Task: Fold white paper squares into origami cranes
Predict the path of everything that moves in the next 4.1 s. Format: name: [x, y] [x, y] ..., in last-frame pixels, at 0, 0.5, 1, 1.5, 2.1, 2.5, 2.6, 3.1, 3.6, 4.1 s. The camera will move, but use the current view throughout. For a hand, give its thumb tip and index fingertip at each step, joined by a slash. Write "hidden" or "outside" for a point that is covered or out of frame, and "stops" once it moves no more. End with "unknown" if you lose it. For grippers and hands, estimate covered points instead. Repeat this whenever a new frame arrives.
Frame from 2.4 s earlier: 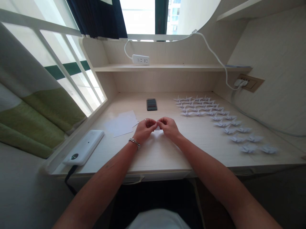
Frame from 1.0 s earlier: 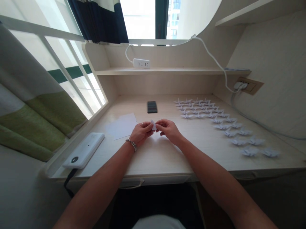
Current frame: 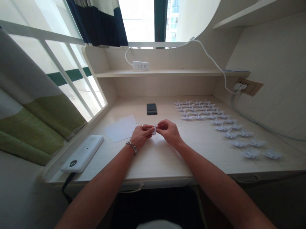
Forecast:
right hand: [155, 129]/[158, 126] [155, 130]/[155, 128] [157, 130]/[155, 132] [157, 130]/[155, 132] [156, 130]/[154, 132] [156, 129]/[153, 130] [155, 128]/[153, 128] [156, 128]/[155, 131] stops

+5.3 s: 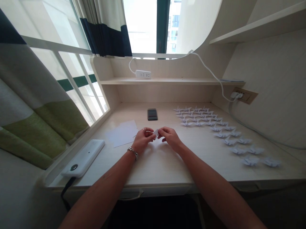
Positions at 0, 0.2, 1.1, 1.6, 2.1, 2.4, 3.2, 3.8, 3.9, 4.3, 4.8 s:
left hand: [157, 135]/[152, 132] [158, 137]/[153, 134] [159, 134]/[156, 136] [157, 134]/[155, 136] [156, 134]/[155, 137] [157, 136]/[156, 139] [156, 137]/[155, 142] [157, 135]/[154, 143] [157, 135]/[155, 143] [158, 133]/[155, 138] [155, 130]/[153, 135]
right hand: [158, 131]/[158, 134] [158, 131]/[158, 135] [157, 133]/[157, 135] [157, 135]/[156, 136] [158, 135]/[159, 136] [159, 137]/[159, 140] [157, 138]/[159, 142] [156, 135]/[158, 141] [156, 135]/[158, 142] [158, 133]/[158, 138] [160, 130]/[160, 135]

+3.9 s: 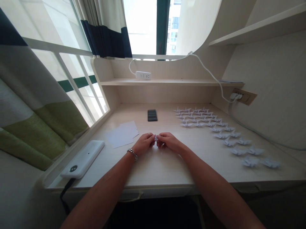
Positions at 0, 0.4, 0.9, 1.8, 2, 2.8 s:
left hand: [157, 136]/[154, 144] [157, 134]/[155, 139] [155, 130]/[153, 136] stops
right hand: [156, 136]/[158, 142] [158, 134]/[158, 139] [160, 131]/[160, 136] [159, 131]/[160, 136] [160, 130]/[160, 135] [163, 126]/[165, 136]

